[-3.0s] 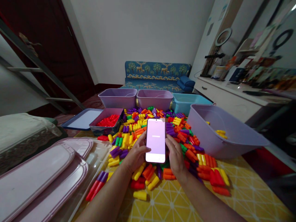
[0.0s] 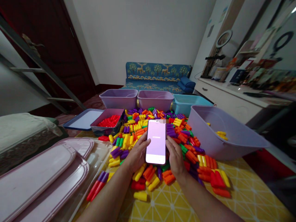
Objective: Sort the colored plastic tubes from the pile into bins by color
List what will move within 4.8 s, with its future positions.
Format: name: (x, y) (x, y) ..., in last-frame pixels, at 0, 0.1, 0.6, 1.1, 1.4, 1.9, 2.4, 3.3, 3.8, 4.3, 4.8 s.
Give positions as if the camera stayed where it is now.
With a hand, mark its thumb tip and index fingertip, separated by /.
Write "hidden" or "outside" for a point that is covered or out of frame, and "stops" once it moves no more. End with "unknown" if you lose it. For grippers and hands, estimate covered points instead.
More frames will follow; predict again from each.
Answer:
left hand: (153, 140)/(151, 130) (155, 143)/(152, 130) (157, 147)/(153, 130) (152, 140)/(152, 130) (153, 141)/(152, 130) (153, 142)/(152, 130) (153, 142)/(152, 130) (150, 151)/(153, 131) (148, 138)/(153, 129) stops
right hand: (166, 139)/(163, 135) (166, 139)/(163, 135) (166, 139)/(163, 135) (166, 139)/(163, 135) (165, 139)/(162, 135) (159, 146)/(159, 134) (157, 156)/(160, 132) (159, 152)/(159, 132) stops

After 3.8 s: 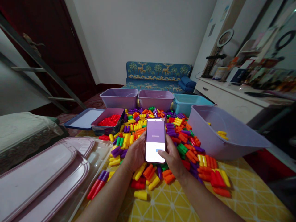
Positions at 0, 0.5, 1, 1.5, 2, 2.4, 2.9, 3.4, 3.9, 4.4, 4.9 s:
right hand: (158, 150)/(159, 133) (158, 150)/(159, 133) (158, 151)/(160, 133) (161, 142)/(159, 134) (168, 135)/(169, 126) (164, 141)/(164, 126) (155, 145)/(154, 126) (155, 145)/(153, 126) (162, 140)/(165, 126) (163, 145)/(161, 129) (161, 142)/(162, 129)

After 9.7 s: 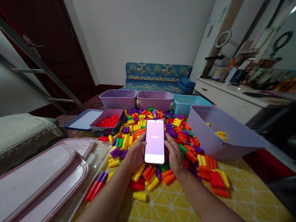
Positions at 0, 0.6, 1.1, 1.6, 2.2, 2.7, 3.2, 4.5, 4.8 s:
left hand: (148, 143)/(152, 130) (149, 144)/(152, 130) (148, 145)/(152, 130) (149, 146)/(151, 130) (149, 146)/(151, 131) (149, 148)/(151, 131) (149, 150)/(151, 131) stops

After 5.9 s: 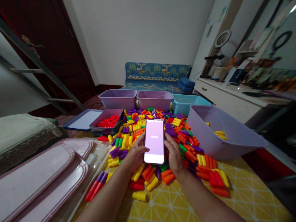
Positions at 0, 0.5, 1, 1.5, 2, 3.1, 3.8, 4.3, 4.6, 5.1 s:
left hand: (150, 152)/(151, 131) (150, 152)/(151, 130) (150, 151)/(152, 130) (150, 152)/(152, 130) (150, 152)/(151, 131) (152, 149)/(150, 131) (150, 139)/(151, 129) (150, 140)/(151, 129) (151, 143)/(151, 130) (151, 147)/(152, 130)
right hand: (164, 140)/(162, 132) (164, 140)/(161, 132) (164, 140)/(162, 131) (164, 140)/(161, 131) (164, 140)/(162, 132) (165, 139)/(162, 132) (158, 147)/(159, 131) (161, 141)/(160, 132) stops

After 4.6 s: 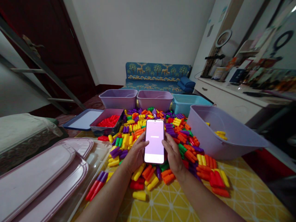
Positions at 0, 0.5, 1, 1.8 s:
right hand: (162, 140)/(161, 132) (162, 140)/(161, 132) (164, 138)/(162, 132) (163, 136)/(164, 140)

